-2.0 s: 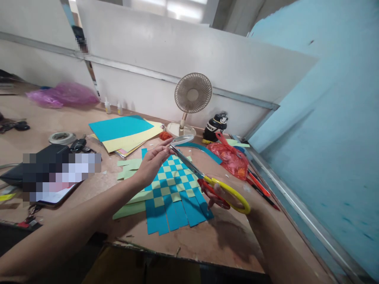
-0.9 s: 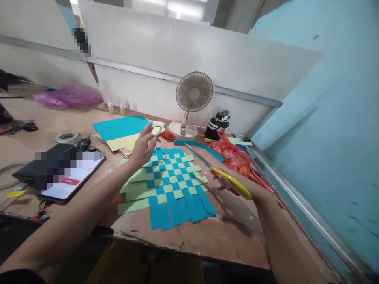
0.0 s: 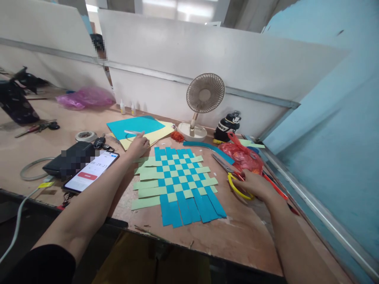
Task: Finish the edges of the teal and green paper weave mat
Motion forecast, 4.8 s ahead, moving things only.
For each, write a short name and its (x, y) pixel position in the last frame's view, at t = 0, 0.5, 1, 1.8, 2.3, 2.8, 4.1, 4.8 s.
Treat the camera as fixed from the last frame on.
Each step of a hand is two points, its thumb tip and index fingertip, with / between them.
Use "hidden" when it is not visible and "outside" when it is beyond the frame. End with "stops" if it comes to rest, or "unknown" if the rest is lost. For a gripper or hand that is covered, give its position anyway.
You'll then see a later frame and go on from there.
scissors with red and yellow handles: (232, 174) (231, 175) (240, 175) stops
small piece of white tape: hidden (168, 134) (194, 152) (195, 159) (192, 160) (191, 160) (191, 162) (191, 163)
left hand: (149, 141)/(149, 146) (165, 139)/(169, 134) (192, 166)/(201, 160) (193, 160)/(193, 167) (191, 162)/(191, 170) (189, 164)/(189, 170) (188, 166)/(189, 169) (191, 167)/(188, 172)
right hand: (232, 179)/(242, 180) (231, 168)/(236, 168) (197, 158)/(191, 148) (198, 162)/(194, 157) (197, 164)/(192, 161) (196, 165)/(190, 162) stops

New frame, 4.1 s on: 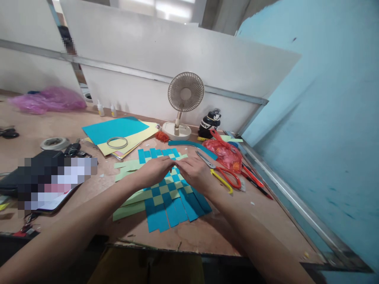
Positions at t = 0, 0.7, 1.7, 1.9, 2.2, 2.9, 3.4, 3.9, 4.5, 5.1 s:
small piece of white tape: (175, 162) (175, 163) (176, 163) (175, 164) (176, 164) (184, 161) (178, 151) (176, 157) (176, 165) (174, 169)
left hand: (172, 166)/(174, 168) (175, 166)/(172, 172) (174, 166)/(171, 173) (174, 167)/(172, 172) (175, 168)/(172, 173) (177, 167)/(185, 165) (166, 159)/(179, 152) (158, 169)/(175, 158) (161, 174)/(176, 167) (166, 175)/(173, 169)
right hand: (178, 166)/(174, 163) (178, 166)/(172, 164) (179, 167)/(172, 165) (178, 168)/(172, 165) (179, 167)/(173, 167) (199, 152)/(196, 153) (218, 152)/(218, 154) (183, 169)/(180, 167) (179, 171)/(178, 171) (177, 174)/(179, 177)

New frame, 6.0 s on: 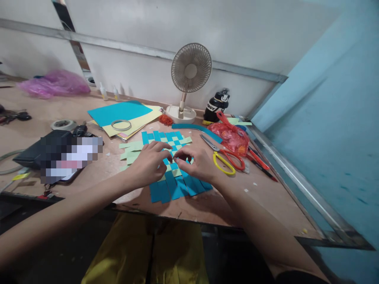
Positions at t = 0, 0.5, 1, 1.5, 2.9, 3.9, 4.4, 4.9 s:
small piece of white tape: (173, 158) (172, 155) (172, 154) (173, 161) (169, 164) (175, 157) (178, 154) (176, 174)
left hand: (160, 163)/(170, 162) (163, 164)/(172, 160) (165, 166)/(175, 158) (166, 168)/(173, 169) (164, 172)/(166, 171) (172, 199)/(169, 177) (169, 181)/(169, 176) (167, 168)/(165, 168)
right hand: (176, 160)/(174, 160) (174, 160)/(171, 158) (175, 159)/(172, 158) (177, 164)/(174, 167) (173, 165)/(170, 168) (179, 159)/(175, 160) (182, 156)/(179, 158) (179, 172)/(178, 174)

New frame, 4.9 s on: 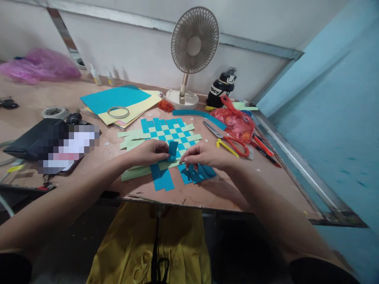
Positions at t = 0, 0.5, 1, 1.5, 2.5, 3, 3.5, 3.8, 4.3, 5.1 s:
small piece of white tape: (179, 163) (173, 165) (170, 163) (168, 164) hidden hidden hidden hidden hidden hidden
left hand: (170, 156)/(168, 157) (167, 155)/(171, 142) (165, 156)/(172, 157) (165, 161)/(173, 158) (166, 164)/(173, 159) (166, 164)/(173, 159) (166, 165)/(174, 160) (165, 164)/(173, 161) (168, 164)/(175, 157) (170, 163)/(174, 158)
right hand: (183, 160)/(182, 163) (174, 164)/(173, 168) (174, 162)/(174, 165) (172, 164)/(174, 165) (172, 165)/(173, 164) (171, 166)/(171, 165) (170, 168)/(170, 164) (171, 167)/(171, 165) (172, 166)/(181, 165) (171, 164)/(183, 167)

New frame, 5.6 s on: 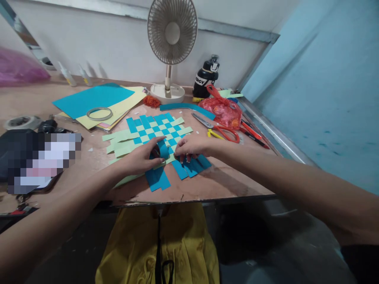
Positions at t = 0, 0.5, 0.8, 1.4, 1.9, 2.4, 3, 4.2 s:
teal and green woven paper mat: (162, 144) (162, 144) (162, 144) (162, 144) (162, 144) (162, 144) (164, 145) (171, 141)
left hand: (164, 159)/(167, 138) (159, 159)/(164, 129) (157, 163)/(164, 139) (152, 167)/(158, 154) (152, 165)/(157, 152) (143, 142)/(138, 131) (125, 135)/(124, 129) (162, 157)/(164, 139)
right hand: (175, 155)/(178, 157) (174, 152)/(177, 154) (176, 160)/(173, 153) (178, 158)/(170, 151) (176, 195)/(158, 163) (177, 198)/(156, 164) (169, 119)/(175, 116) (179, 150)/(176, 133)

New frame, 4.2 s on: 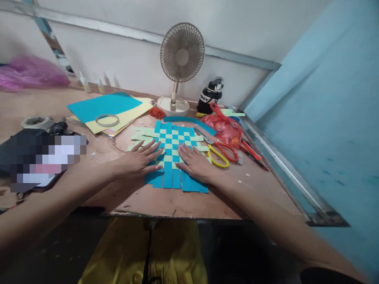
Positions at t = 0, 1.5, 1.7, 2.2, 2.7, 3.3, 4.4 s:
thin roll of tape: (107, 121) (107, 121) (107, 121) (111, 119) (111, 120) (130, 111) (135, 125)
left hand: (160, 168)/(164, 151) (165, 193)/(175, 169) (154, 150)/(153, 140) (115, 122)/(110, 118) (118, 124)/(114, 123) (134, 114)/(132, 114) (139, 126)/(137, 127)
right hand: (177, 163)/(177, 146) (228, 137)/(228, 136) (214, 131)/(215, 130) (219, 135)/(218, 135) (214, 138)/(211, 137) (188, 162)/(186, 162) (190, 174)/(193, 178)

